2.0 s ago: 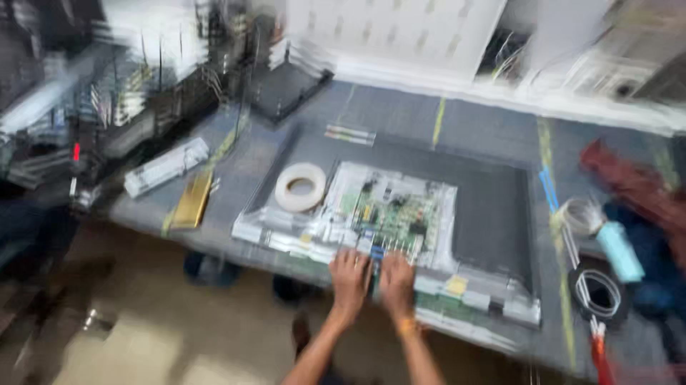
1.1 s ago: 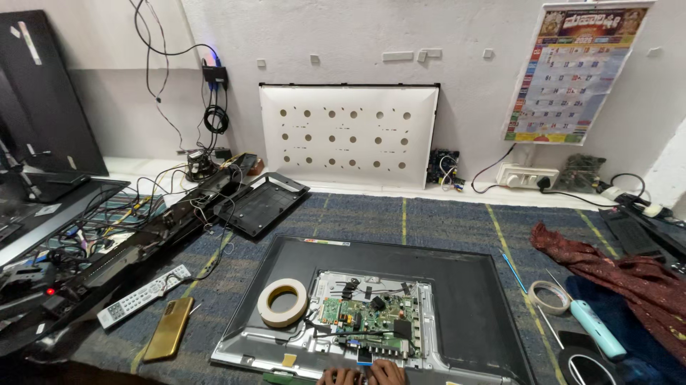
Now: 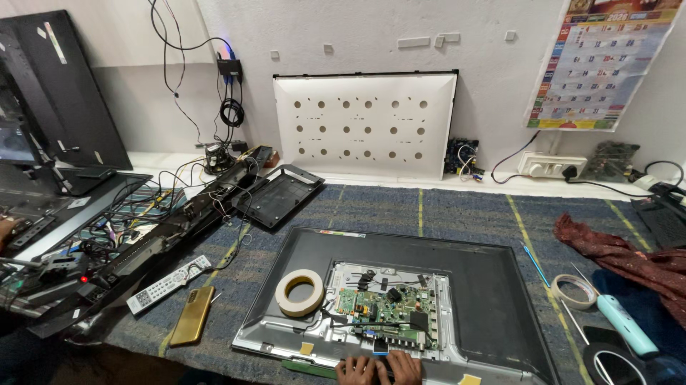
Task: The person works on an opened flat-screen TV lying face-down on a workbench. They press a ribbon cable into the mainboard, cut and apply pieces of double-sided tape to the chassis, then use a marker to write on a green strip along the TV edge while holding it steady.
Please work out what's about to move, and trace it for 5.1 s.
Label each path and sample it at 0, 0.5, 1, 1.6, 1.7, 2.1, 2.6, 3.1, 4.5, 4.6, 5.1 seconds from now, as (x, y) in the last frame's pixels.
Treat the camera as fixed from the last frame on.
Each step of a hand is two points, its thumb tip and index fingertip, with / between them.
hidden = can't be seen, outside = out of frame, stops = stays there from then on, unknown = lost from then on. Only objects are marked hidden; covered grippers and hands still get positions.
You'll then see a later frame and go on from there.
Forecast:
right hand: (372, 352)/(380, 340) (375, 354)/(383, 341) (374, 355)/(382, 341) (375, 352)/(382, 342) (375, 351)/(382, 341) (377, 357)/(383, 343) (379, 359)/(383, 345) stops

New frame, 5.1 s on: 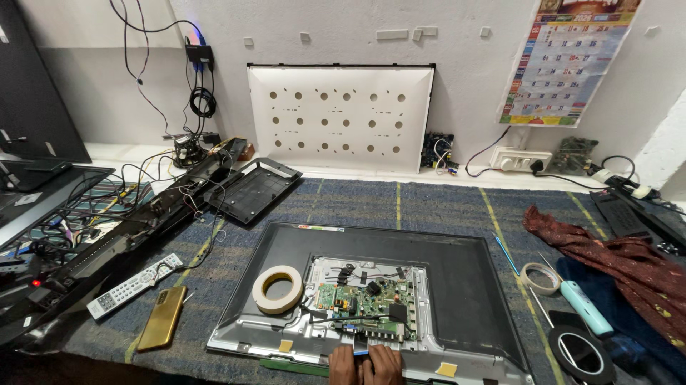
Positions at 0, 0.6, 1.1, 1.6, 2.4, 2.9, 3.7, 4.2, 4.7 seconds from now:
left hand: (368, 352)/(358, 338) (363, 361)/(356, 345) (362, 366)/(356, 356) (353, 361)/(349, 350) (353, 362)/(349, 353) (357, 362)/(350, 353) (355, 362)/(348, 354) stops
right hand: (363, 352)/(363, 339) (364, 355)/(367, 347) (369, 362)/(371, 357) (373, 357)/(371, 350) stops

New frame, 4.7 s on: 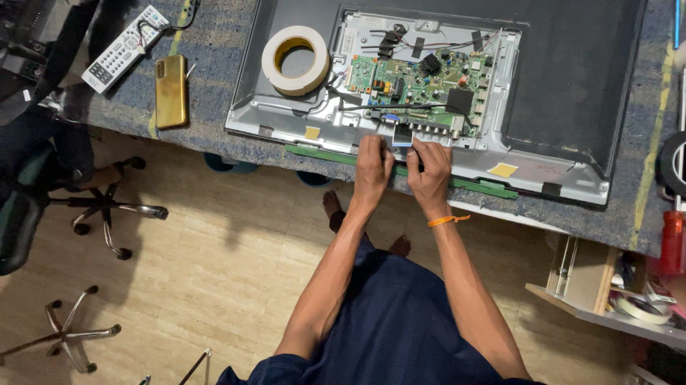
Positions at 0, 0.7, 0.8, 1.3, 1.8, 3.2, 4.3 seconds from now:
roll of double-sided tape: (295, 61) (295, 61) (295, 61) (295, 61) (295, 61) (358, 206) (385, 256)
left hand: (388, 150)/(383, 143) (387, 152)/(385, 142) (386, 150)/(383, 140) (391, 151)/(385, 143) (356, 152)/(354, 147) (385, 232)/(377, 205) (388, 268)/(384, 267)
right hand: (411, 150)/(411, 140) (412, 151)/(413, 142) (412, 152)/(412, 141) (412, 151)/(412, 142) (414, 148)/(415, 139) (400, 209)/(400, 204) (392, 278)/(391, 269)

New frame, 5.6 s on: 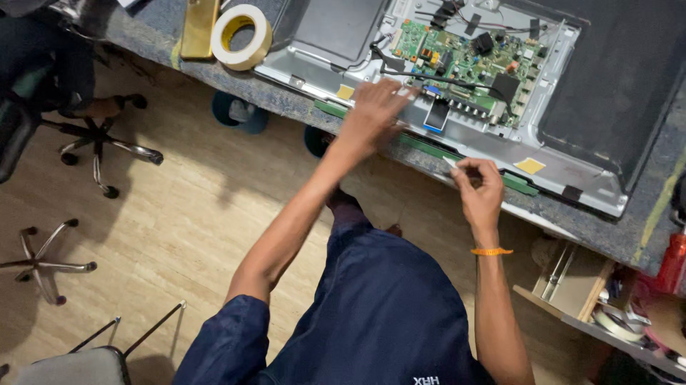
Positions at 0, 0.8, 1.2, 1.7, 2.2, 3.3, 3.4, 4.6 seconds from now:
small piece of double-sided tape: (450, 163) (425, 125) (427, 124) hidden hidden hidden hidden hidden
black ribbon cable with blue tip: (436, 115) (443, 100) (437, 116) (437, 116) (437, 116) (437, 116) (437, 116) hidden
left hand: (398, 118)/(402, 88) (441, 104)/(440, 94) (416, 117)/(416, 101) (419, 127)/(409, 107) (396, 123)/(397, 105) (390, 260)/(380, 257) (404, 268)/(393, 265) (525, 330)/(500, 316)
right hand: (455, 170)/(461, 166) (433, 129)/(444, 121) (421, 126)/(442, 115) (441, 125)/(451, 120) (435, 204)/(437, 199) (477, 334)/(477, 329) (556, 383)/(559, 379) unknown

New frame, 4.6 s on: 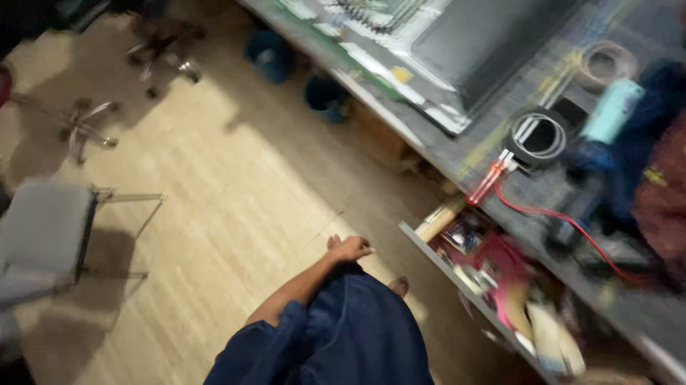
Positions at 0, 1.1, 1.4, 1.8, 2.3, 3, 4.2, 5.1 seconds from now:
grey padded chair: (43, 237) (43, 237) (43, 237) (53, 266) (93, 253) (158, 230) (269, 104) (269, 104)
black and blue marker pen: hidden (279, 170) (204, 146) (190, 236) (170, 358) (269, 379) (353, 150) (323, 105)
left hand: (385, 250)/(376, 243) (138, 240)/(143, 244) outside outside unknown

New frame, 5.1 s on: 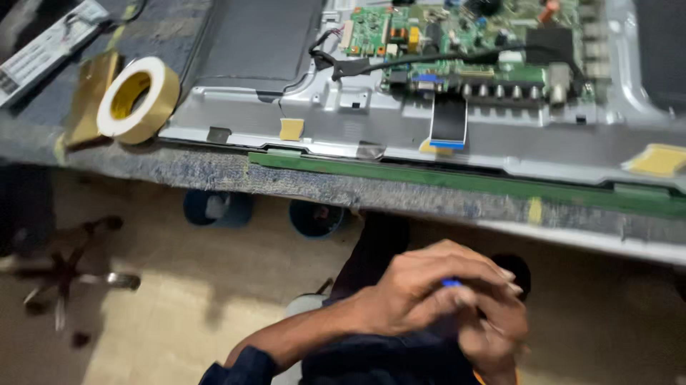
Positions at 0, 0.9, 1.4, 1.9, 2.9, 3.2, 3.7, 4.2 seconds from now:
black and blue marker pen: (459, 289) (550, 284) (528, 258) (527, 254) (541, 264) (530, 260) (539, 266) (536, 265)
left hand: (478, 303)/(492, 277) (422, 193)/(435, 168) (426, 198)/(437, 171) (429, 198)/(436, 172) (424, 195)/(435, 170) (419, 192)/(433, 170) (423, 191)/(434, 170) (425, 192)/(436, 169)
right hand: (463, 291)/(459, 279) (531, 250)/(541, 219) (489, 211)/(505, 206) (488, 210)/(500, 203) (497, 212)/(513, 206) (494, 211)/(510, 206) (498, 214)/(515, 211) (498, 215)/(514, 211)

